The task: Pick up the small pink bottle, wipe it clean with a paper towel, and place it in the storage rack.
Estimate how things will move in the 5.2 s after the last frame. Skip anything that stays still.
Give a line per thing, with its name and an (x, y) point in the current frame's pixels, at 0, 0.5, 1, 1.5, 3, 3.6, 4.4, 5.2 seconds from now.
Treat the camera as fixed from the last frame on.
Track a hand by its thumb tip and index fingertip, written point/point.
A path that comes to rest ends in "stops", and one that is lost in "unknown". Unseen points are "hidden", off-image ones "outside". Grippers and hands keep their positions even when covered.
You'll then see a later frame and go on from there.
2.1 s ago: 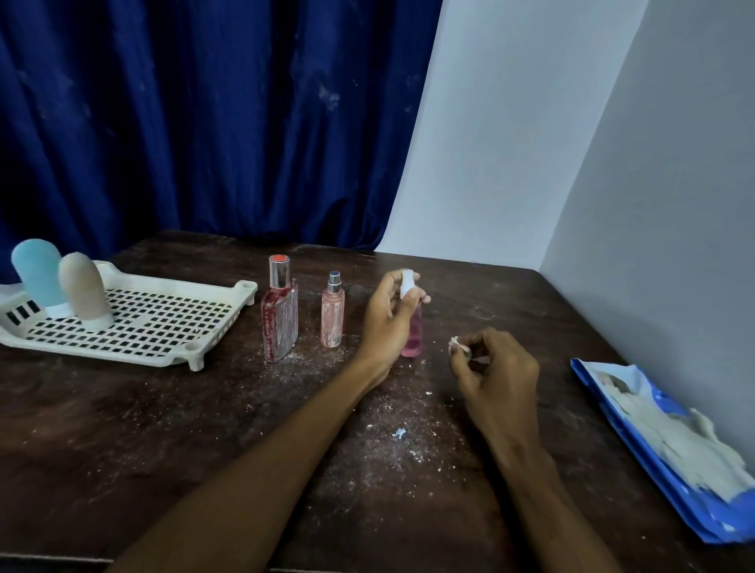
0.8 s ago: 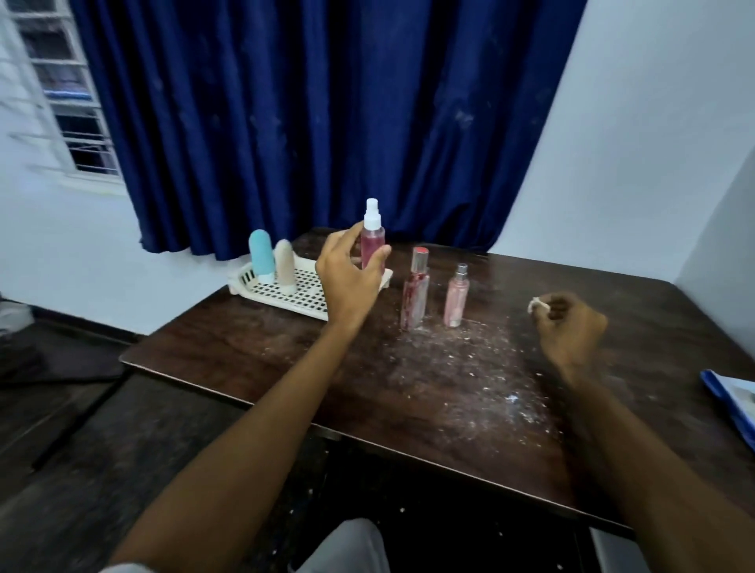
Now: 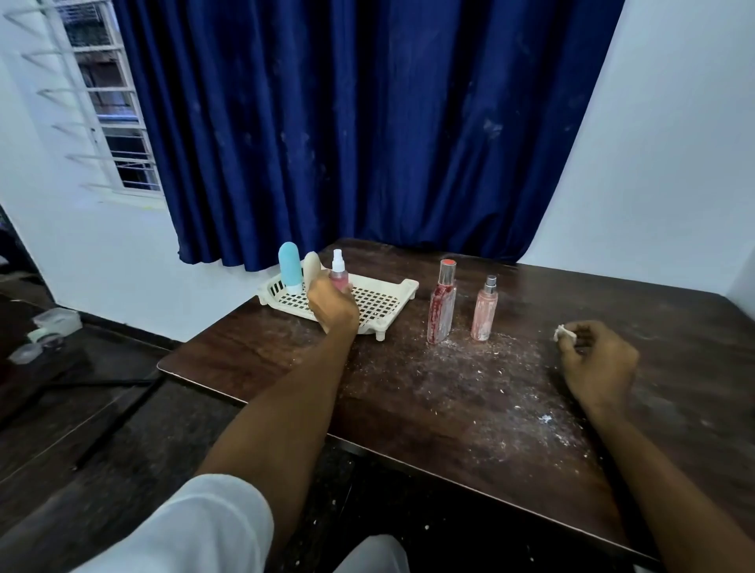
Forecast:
small pink bottle with silver top: (485, 311) (485, 311) (485, 311) (503, 305) (540, 321) (539, 321) (542, 324) (536, 328)
small wad of white paper towel: (564, 333) (565, 334) (572, 334) (578, 335) (552, 297) (556, 298) (557, 303) (549, 317)
left hand: (343, 285)/(335, 280) (348, 290)/(334, 286) (493, 282)/(493, 261) (506, 285)/(507, 271) (546, 287)/(545, 282) (544, 288)/(541, 283) (550, 289)/(540, 285) (540, 290)/(527, 293)
right hand: (566, 332)/(565, 331) (569, 333)/(569, 332) (573, 333)/(572, 331) (579, 333)/(579, 331) (553, 301)/(554, 285) (558, 301)/(556, 291) (555, 304)/(558, 295) (547, 322)/(545, 309)

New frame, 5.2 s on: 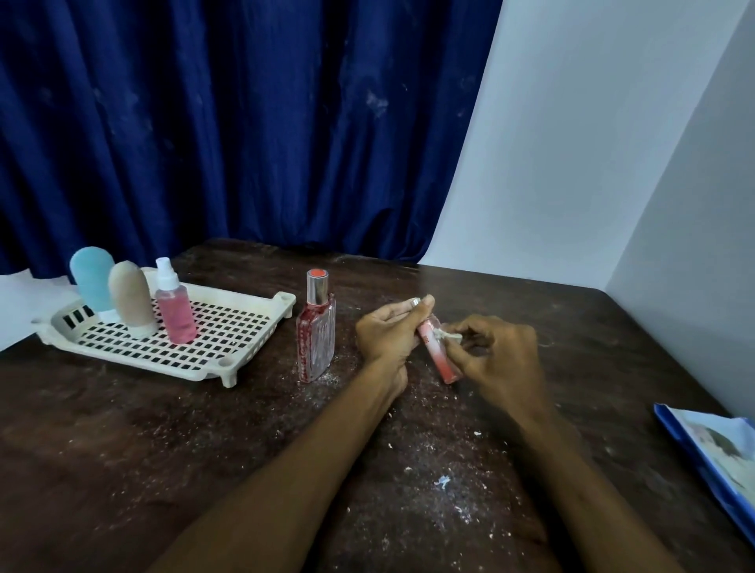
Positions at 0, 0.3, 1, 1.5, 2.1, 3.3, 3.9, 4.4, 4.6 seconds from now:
small wad of white paper towel: (446, 337) (446, 346) (455, 318) (456, 316) (452, 312) (454, 336) (468, 354) (471, 358) (476, 360)
left hand: (435, 303)/(423, 305) (432, 302)/(421, 304) (432, 299)/(432, 297) (443, 302)/(439, 295) (440, 300)/(434, 296) (427, 301)/(419, 299) stops
right hand: (444, 343)/(442, 327) (443, 353)/(440, 336) (456, 322)/(448, 299) (454, 326)/(453, 306) (454, 320)/(450, 298) (451, 341)/(444, 328) (455, 363)/(457, 353) (457, 370)/(461, 360) (462, 369)/(465, 360)

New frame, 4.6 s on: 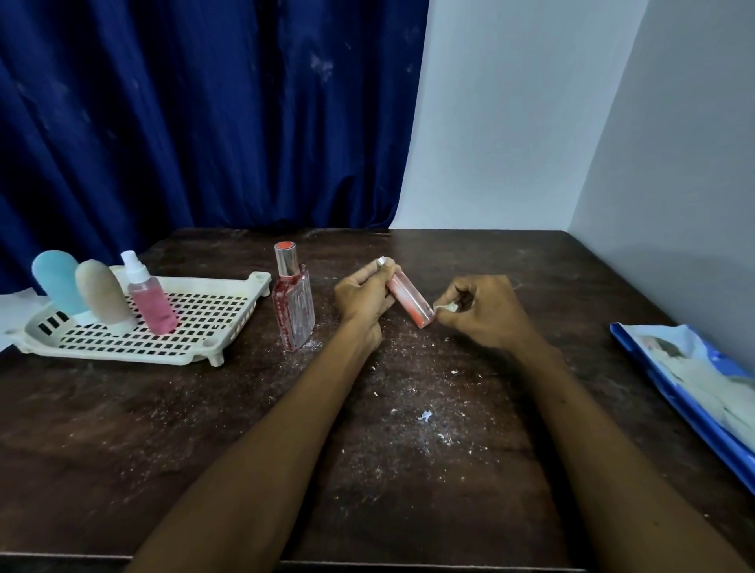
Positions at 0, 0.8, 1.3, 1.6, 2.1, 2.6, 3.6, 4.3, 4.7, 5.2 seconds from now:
small wad of white paper towel: (447, 307) (424, 294) (422, 289) (421, 292) (426, 292) (427, 277) (424, 308) (421, 296) (422, 284) (424, 294)
left hand: (395, 267)/(389, 264) (389, 266)/(398, 258) (389, 266)/(403, 257) (396, 262)/(401, 257) (398, 265)/(412, 258) (403, 263)/(416, 256) (397, 262)/(401, 263) (397, 262)/(404, 260) (408, 260)/(425, 257) (407, 261)/(422, 257)
right hand: (435, 318)/(437, 310) (421, 296)/(418, 286) (427, 287)/(417, 269) (414, 299)/(417, 274) (425, 294)/(420, 274) (426, 280)/(422, 266) (421, 317)/(413, 301) (419, 300)/(416, 290) (419, 291)/(414, 271) (419, 298)/(415, 282)

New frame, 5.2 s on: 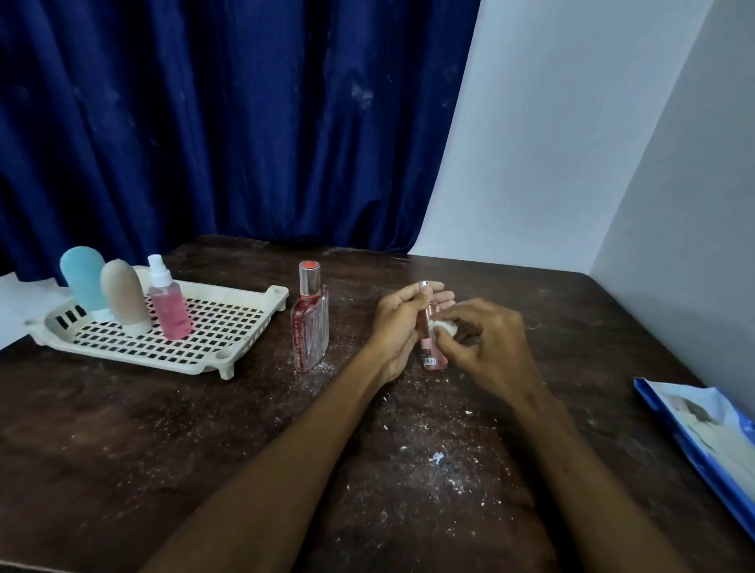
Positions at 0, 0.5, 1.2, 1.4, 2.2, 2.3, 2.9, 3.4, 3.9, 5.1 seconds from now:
small wad of white paper towel: (444, 327) (443, 344) (447, 307) (443, 308) (432, 344) (433, 350) (430, 354) (433, 332) (444, 319) (437, 320)
right hand: (438, 331)/(435, 314) (434, 351)/(432, 341) (447, 309)/(442, 298) (442, 309)/(439, 296) (432, 350)/(423, 333) (432, 355)/(423, 340) (422, 362)/(420, 349) (429, 337)/(427, 319) (439, 322)/(439, 303) (438, 323)/(431, 307)

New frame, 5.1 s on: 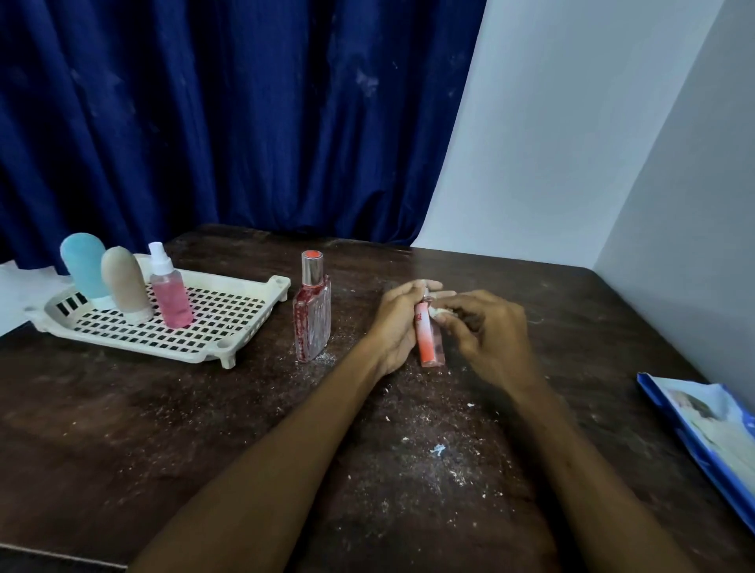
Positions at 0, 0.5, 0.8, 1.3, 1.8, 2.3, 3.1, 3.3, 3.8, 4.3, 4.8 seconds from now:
small wad of white paper towel: (440, 312) (440, 317) (439, 324) (437, 332) (437, 329) (444, 310) (453, 300) (453, 299) (451, 302) (431, 338) (436, 336)
left hand: (420, 285)/(443, 288) (425, 283)/(448, 289) (420, 284)/(444, 287) (435, 286)/(436, 286) (426, 286)/(444, 290) (434, 288)/(454, 292) (440, 288)/(454, 285) (441, 289)/(455, 285) (428, 283)/(454, 286) (425, 281)/(444, 286) (433, 283)/(449, 285)
right hand: (441, 315)/(434, 299) (440, 319)/(435, 306) (435, 328)/(428, 314) (434, 337)/(427, 325) (434, 332)/(431, 315) (443, 311)/(443, 298) (459, 301)/(454, 289) (459, 300)/(454, 290) (454, 300)/(451, 291) (429, 338)/(424, 329) (431, 338)/(429, 325)

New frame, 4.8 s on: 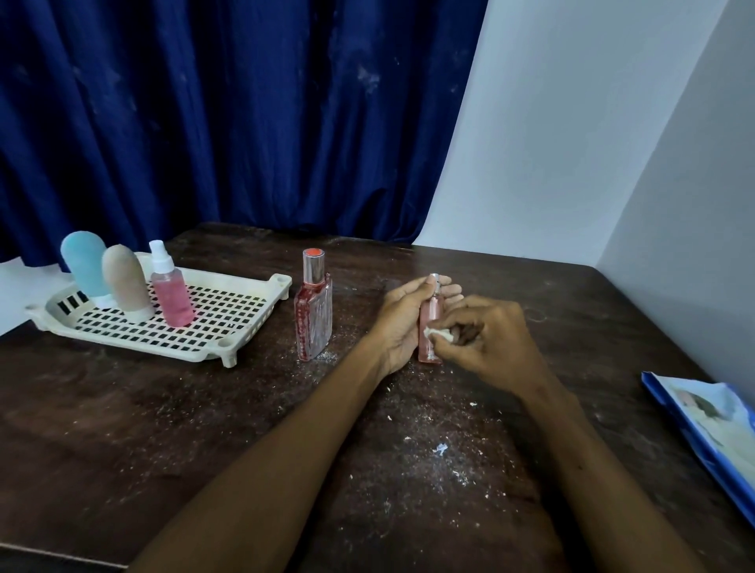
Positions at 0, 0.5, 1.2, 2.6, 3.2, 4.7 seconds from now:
small wad of white paper towel: (439, 334) (437, 343) (434, 346) (453, 308) (464, 298) (439, 328)
left hand: (435, 281)/(451, 283) (424, 280)/(443, 285) (434, 287)/(435, 287) (435, 292)/(456, 284) (447, 294)/(459, 281) (419, 273)/(437, 275)
right hand: (433, 337)/(431, 323) (431, 348)/(429, 335) (429, 354)/(425, 342) (450, 311)/(448, 296) (469, 297)/(464, 287) (435, 332)/(432, 320)

